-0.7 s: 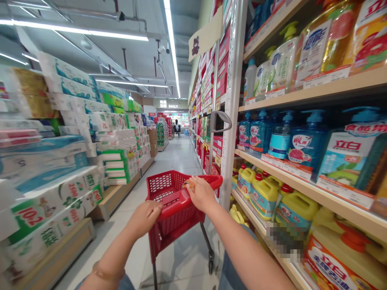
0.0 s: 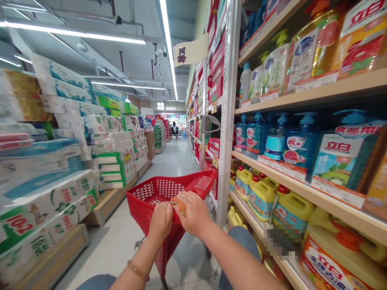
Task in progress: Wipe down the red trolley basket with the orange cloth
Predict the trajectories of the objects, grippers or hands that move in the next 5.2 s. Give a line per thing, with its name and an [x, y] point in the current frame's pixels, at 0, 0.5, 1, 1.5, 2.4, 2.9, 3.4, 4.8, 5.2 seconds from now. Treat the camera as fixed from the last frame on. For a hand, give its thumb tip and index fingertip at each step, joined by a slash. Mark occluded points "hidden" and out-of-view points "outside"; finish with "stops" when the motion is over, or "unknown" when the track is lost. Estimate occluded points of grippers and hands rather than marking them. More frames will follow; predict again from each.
red shopping trolley: [169, 209] [165, 211] [161, 212] [155, 217] [160, 214] [168, 211] [171, 206] [178, 201] [173, 203]
orange cloth: [180, 206] [178, 207] [182, 202] [187, 197] [174, 204] [174, 207] [174, 213] [186, 227] [192, 224]
left hand: [170, 205]/[175, 209] [167, 201]/[168, 208] [161, 202]/[163, 207] [160, 209]/[157, 217] [152, 225]/[149, 232] [154, 234]/[150, 245] [163, 240]/[159, 246] [179, 233]/[177, 236] [185, 237]/[180, 236]
right hand: [179, 203]/[178, 194] [178, 208]/[179, 196] [183, 205]/[184, 190] [186, 199]/[186, 188] [172, 207]/[173, 198] [171, 211]/[173, 201] [172, 219]/[174, 207] [188, 230]/[189, 216] [193, 230]/[194, 215]

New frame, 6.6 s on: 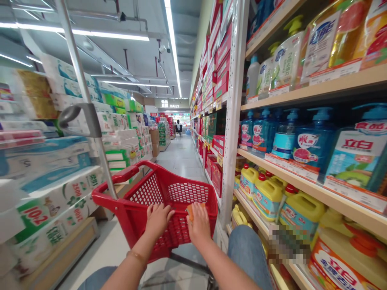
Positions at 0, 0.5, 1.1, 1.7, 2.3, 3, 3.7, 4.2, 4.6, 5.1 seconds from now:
red shopping trolley: [160, 209] [165, 213] [172, 212] [175, 209] [170, 205] [164, 203] [172, 203] [176, 208] stops
orange cloth: [190, 212] [185, 207] [174, 210] [188, 195] [186, 202] [171, 209] [168, 197] [179, 189] [182, 190] [183, 195]
left hand: [173, 211]/[171, 212] [162, 206]/[158, 209] [155, 209]/[155, 204] [142, 209]/[146, 214] [151, 207]/[155, 214] [158, 196]/[158, 196] [156, 198]/[154, 204] [164, 201]/[158, 214] [163, 204]/[160, 218] [165, 203]/[171, 209]
right hand: [191, 216]/[193, 203] [186, 210]/[188, 199] [173, 216]/[174, 200] [186, 200]/[185, 193] [183, 204]/[185, 192] [169, 213]/[172, 196] [164, 203]/[170, 186] [177, 191]/[178, 182] [181, 193]/[183, 181] [178, 198]/[178, 190]

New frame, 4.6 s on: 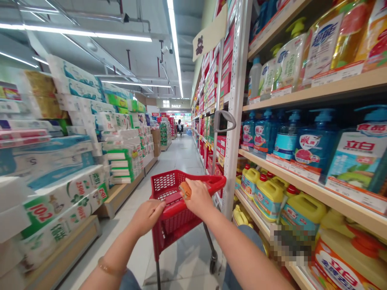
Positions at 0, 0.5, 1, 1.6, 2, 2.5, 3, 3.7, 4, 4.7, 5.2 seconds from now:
red shopping trolley: [180, 209] [179, 208] [176, 208] [168, 212] [165, 209] [162, 210] [166, 210] [178, 202] [181, 200] [191, 197] [189, 196]
orange cloth: [185, 189] [186, 195] [185, 201] [186, 207] [189, 199] [182, 198] [172, 209] [186, 203] [187, 207] [193, 222] [198, 219]
left hand: [167, 203]/[163, 217] [168, 202]/[174, 208] [170, 197]/[173, 204] [174, 199]/[176, 207] [171, 202]/[172, 208] [164, 210]/[161, 217] [159, 217]/[154, 224] [170, 229]/[167, 234] [172, 231]/[172, 232] [182, 223]/[180, 226] [188, 227]/[185, 227]
right hand: [184, 192]/[186, 180] [181, 197]/[181, 189] [183, 201]/[186, 201] [189, 208]/[191, 193] [188, 204]/[189, 190] [182, 201]/[185, 190] [174, 208]/[177, 195] [183, 208]/[184, 198] [185, 211]/[184, 204] [194, 224]/[194, 213] [198, 221]/[198, 211]

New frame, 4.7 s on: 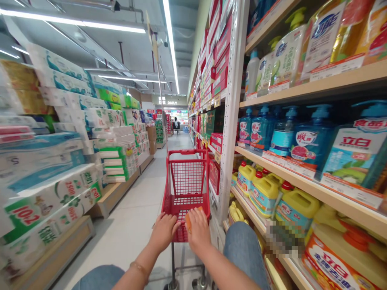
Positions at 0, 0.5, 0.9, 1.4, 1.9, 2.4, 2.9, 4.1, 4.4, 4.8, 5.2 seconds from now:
red shopping trolley: [186, 195] [184, 194] [181, 195] [175, 197] [170, 200] [166, 204] [166, 207] [178, 206] [181, 202] [181, 199] [181, 195]
orange cloth: [188, 221] [194, 217] [197, 217] [202, 219] [208, 212] [203, 202] [190, 199] [191, 193] [181, 195] [182, 196] [178, 203]
left hand: [178, 222]/[175, 225] [183, 225]/[180, 226] [188, 226]/[184, 224] [190, 217]/[185, 213] [182, 205]/[177, 204] [174, 201]/[166, 202] [169, 200]/[161, 203] [150, 199]/[143, 210] [149, 193]/[146, 206] [154, 192]/[155, 204] [171, 193]/[171, 202]
right hand: [190, 222]/[190, 211] [194, 219]/[193, 209] [197, 218]/[196, 209] [200, 222]/[199, 211] [206, 215]/[207, 204] [202, 203]/[203, 195] [187, 202]/[190, 192] [189, 195]/[190, 187] [181, 198]/[180, 188] [181, 198]/[182, 187] [176, 210]/[183, 192]

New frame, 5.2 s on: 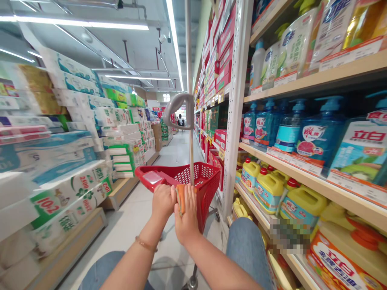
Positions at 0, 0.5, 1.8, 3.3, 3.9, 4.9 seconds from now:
red shopping trolley: [183, 189] [181, 185] [178, 195] [181, 194] [177, 196] [168, 203]
orange cloth: [181, 197] [179, 192] [185, 184] [191, 187] [192, 192] [199, 183]
left hand: [174, 187]/[174, 197] [179, 187]/[180, 190] [155, 184]/[152, 191] [177, 189]/[183, 191] [179, 187]/[179, 195] [170, 197]/[168, 202]
right hand: [179, 204]/[186, 186] [180, 194]/[185, 181] [182, 186]/[186, 173] [191, 186]/[191, 179] [191, 193]/[193, 190] [196, 187]/[198, 177]

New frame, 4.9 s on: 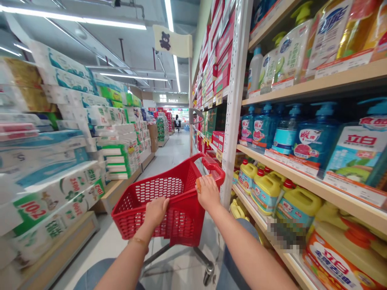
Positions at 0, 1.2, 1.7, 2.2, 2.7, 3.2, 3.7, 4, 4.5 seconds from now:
red shopping trolley: [166, 205] [182, 201] [181, 199] [177, 200] [180, 197] [183, 194] [181, 194] [177, 193] [170, 195]
orange cloth: [198, 185] [186, 201] [186, 199] [180, 206] [181, 222] [191, 219] [200, 211] [194, 215] [199, 216]
left hand: [168, 199]/[166, 205] [169, 221]/[167, 227] [163, 233]/[160, 238] [167, 230]/[165, 234] [172, 232]/[169, 234] [179, 224]/[176, 226] [186, 229]/[183, 229] [189, 224]/[185, 225] [190, 214]/[185, 211]
right hand: [196, 189]/[197, 179] [184, 206]/[184, 195] [184, 205]/[185, 194] [180, 211]/[180, 197] [182, 224]/[181, 209] [192, 222]/[192, 209] [198, 216]/[198, 204] [196, 219]/[196, 206] [199, 218]/[198, 206]

